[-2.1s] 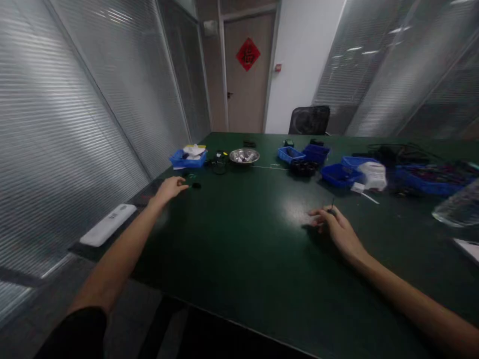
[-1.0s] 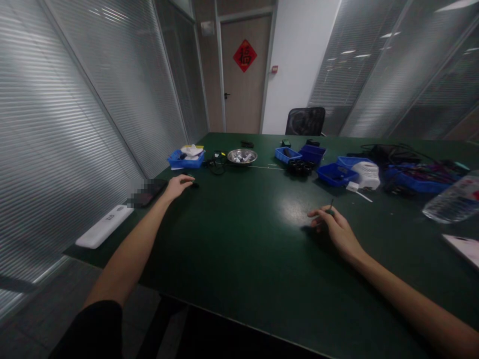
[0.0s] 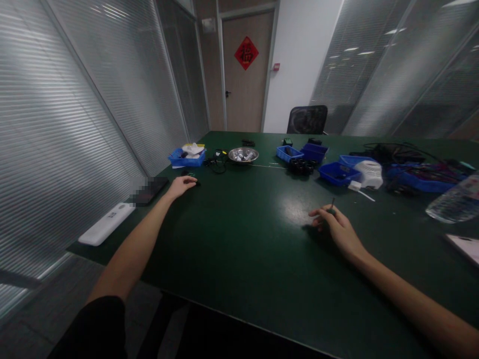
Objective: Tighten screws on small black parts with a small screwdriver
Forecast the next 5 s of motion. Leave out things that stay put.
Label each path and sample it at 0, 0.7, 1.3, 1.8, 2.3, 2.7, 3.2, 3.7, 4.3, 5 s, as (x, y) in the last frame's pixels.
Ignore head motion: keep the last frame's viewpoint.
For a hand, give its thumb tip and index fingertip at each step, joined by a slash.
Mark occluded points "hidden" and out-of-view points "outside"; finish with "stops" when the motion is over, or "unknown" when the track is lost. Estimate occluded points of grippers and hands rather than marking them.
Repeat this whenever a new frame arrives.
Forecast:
small black-handled screwdriver: (332, 210) (330, 210) (320, 212) (287, 240) (285, 246) (283, 249) (277, 249) (304, 226) (300, 225) (302, 223)
small black plastic part: (198, 183) (197, 184) (199, 183) (255, 239) (254, 240) (253, 239) (255, 240) (267, 269) (206, 184) (198, 181)
left hand: (197, 184)/(197, 182) (197, 185)/(197, 182) (203, 186)/(203, 183) (263, 248)/(266, 242) (260, 248)/(262, 244) (261, 248)/(262, 243) (262, 250)/(264, 246) (266, 279)/(277, 274) (208, 187)/(209, 183) (193, 185)/(193, 185)
right hand: (318, 209)/(317, 215) (318, 209)/(317, 215) (312, 215)/(310, 213) (283, 244)/(272, 232) (282, 250)/(272, 240) (283, 253)/(271, 242) (280, 254)/(268, 243) (298, 228)/(291, 219) (295, 225)/(288, 218) (295, 223)/(288, 216)

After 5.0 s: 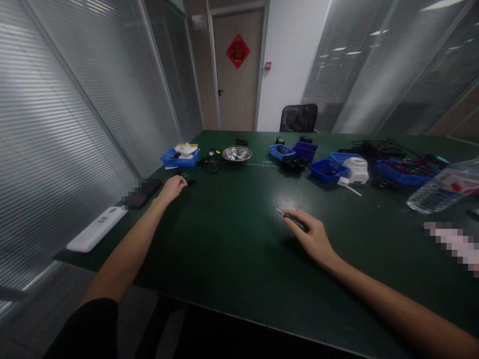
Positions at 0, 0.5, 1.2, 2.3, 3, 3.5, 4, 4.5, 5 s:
small black-handled screwdriver: (293, 219) (294, 221) (294, 221) (280, 242) (276, 245) (279, 243) (279, 245) (276, 244) (283, 235)
small black plastic part: (192, 182) (192, 182) (191, 182) (249, 237) (250, 238) (250, 237) (251, 239) (251, 240) (245, 241)
left hand: (186, 185)/(186, 186) (190, 177)/(191, 175) (192, 181)/(193, 179) (255, 243)/(256, 239) (257, 245)/(258, 242) (256, 245)/(259, 240) (256, 245)/(259, 242) (258, 248)/(261, 242) (248, 249)/(252, 243)
right hand: (287, 220)/(280, 213) (287, 222)/(281, 215) (288, 222)/(282, 216) (276, 246)/(269, 238) (273, 249)/(265, 241) (276, 247)/(268, 241) (275, 248)/(267, 244) (272, 246)/(264, 240) (277, 237)/(271, 231)

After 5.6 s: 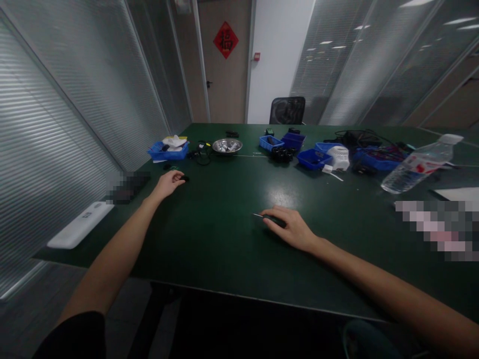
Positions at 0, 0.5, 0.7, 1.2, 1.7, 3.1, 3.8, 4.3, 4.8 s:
small black-handled screwdriver: (271, 218) (271, 219) (270, 222) (270, 226) (270, 229) (267, 219) (266, 221) (262, 221) (268, 208)
small black plastic part: (183, 178) (185, 179) (185, 179) (186, 178) (184, 180) (240, 214) stops
left hand: (186, 182)/(183, 176) (178, 178)/(176, 179) (185, 175)/(183, 175) (186, 178)/(186, 176) (187, 180)/(183, 177) (245, 219)/(249, 214) (246, 223)/(248, 219) (246, 223)/(248, 219) (245, 224)/(248, 201)
right hand: (267, 221)/(260, 216) (267, 222)/(260, 217) (266, 224)/(259, 219) (266, 229)/(260, 224) (266, 230)/(261, 227) (263, 221)/(255, 216) (262, 222)/(254, 219) (258, 223)/(252, 219) (263, 208)/(258, 206)

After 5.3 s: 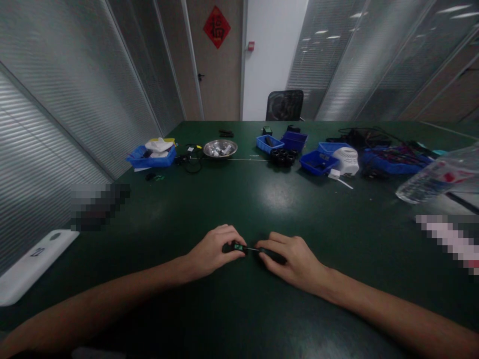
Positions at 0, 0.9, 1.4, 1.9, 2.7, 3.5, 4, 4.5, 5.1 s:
small black plastic part: (236, 247) (227, 238) (157, 184) (151, 187) stops
left hand: (245, 257)/(246, 250) (227, 241)/(234, 242) (159, 188)/(157, 184) (138, 187)/(142, 184) (149, 183)/(148, 182) (146, 179)/(148, 177) (147, 183)/(148, 179) (154, 186)/(152, 185) (153, 189)/(153, 186)

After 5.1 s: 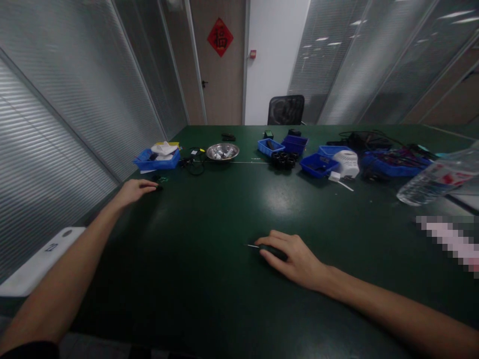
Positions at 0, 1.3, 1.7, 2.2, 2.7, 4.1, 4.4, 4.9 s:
small black-handled screwdriver: (269, 249) (274, 255) (273, 257) (268, 258) (275, 259) (277, 245) stops
small black plastic part: (158, 187) (241, 250) (240, 252) (242, 254) (239, 252) (240, 248) (245, 252) (148, 190)
left hand: (158, 189)/(157, 187) (248, 256)/(250, 252) (249, 260)/(251, 254) (249, 263)/(251, 257) (246, 260)/(249, 255) (246, 259)/(248, 245) (247, 260)/(253, 252) (151, 192)/(150, 187)
right hand: (263, 253)/(256, 245) (270, 259)/(262, 252) (269, 261)/(262, 254) (263, 262)/(255, 253) (268, 262)/(262, 256) (269, 245)/(264, 241) stops

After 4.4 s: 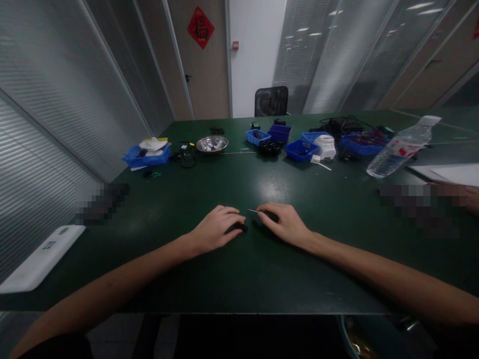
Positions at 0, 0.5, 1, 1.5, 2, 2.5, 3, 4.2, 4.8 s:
small black plastic part: (239, 226) (141, 184) (138, 187) (138, 187) (138, 187) (139, 187) (138, 187) (138, 186) (237, 230)
left hand: (240, 232)/(245, 225) (145, 186)/(144, 181) (140, 188)/(139, 184) (139, 188)/(142, 184) (138, 185)/(139, 182) (138, 186)/(138, 180) (137, 185)/(137, 181) (140, 188)/(139, 185) (240, 231)/(246, 227)
right hand: (260, 214)/(255, 213) (260, 215)/(256, 214) (260, 217)/(255, 215) (260, 218)/(255, 216) (260, 218)/(255, 216) (260, 219)/(255, 217) (259, 220)/(255, 217) (259, 220)/(254, 218) (260, 225)/(254, 222)

